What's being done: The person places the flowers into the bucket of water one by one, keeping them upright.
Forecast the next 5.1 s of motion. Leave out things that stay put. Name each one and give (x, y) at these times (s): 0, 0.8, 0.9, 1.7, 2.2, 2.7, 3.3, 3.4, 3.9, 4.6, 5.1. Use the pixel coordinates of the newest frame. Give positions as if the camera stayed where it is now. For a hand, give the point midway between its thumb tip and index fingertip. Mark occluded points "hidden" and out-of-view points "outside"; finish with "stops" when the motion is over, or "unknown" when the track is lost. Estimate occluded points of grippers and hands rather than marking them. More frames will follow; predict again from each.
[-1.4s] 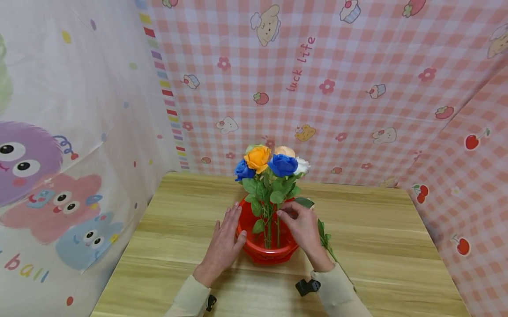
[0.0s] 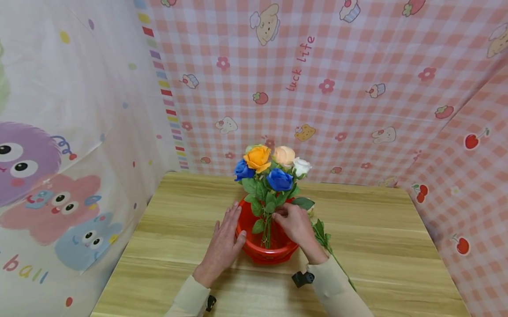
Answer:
right hand: (271, 210) (287, 206) (290, 207) (309, 218) (315, 225) (321, 232) (329, 242) (330, 243) (333, 249) (332, 259) (333, 260)

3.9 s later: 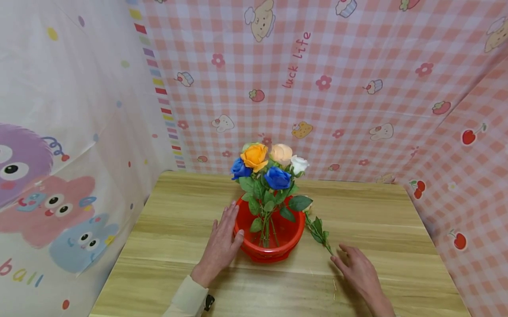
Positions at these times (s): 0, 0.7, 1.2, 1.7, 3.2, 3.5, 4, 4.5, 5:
peach rose: (317, 229) (317, 229) (317, 229) (319, 225) (338, 194) (342, 186) (345, 171) (338, 162) (321, 157)
right hand: (331, 247) (331, 257) (332, 257) (331, 256) (334, 239) (333, 233) (329, 225) (318, 219) (304, 216)

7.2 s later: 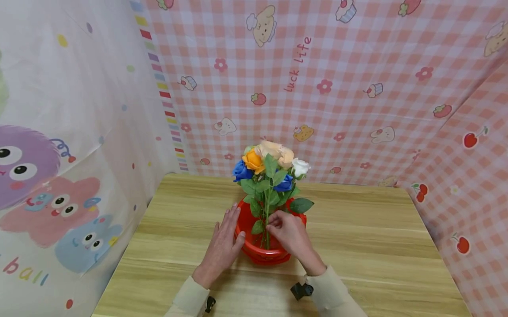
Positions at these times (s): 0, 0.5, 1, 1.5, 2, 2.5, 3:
peach rose: (271, 172) (266, 172) (265, 175) (265, 180) stops
right hand: (266, 222) (262, 220) (261, 223) (264, 219) (281, 212) (308, 207) (325, 206)

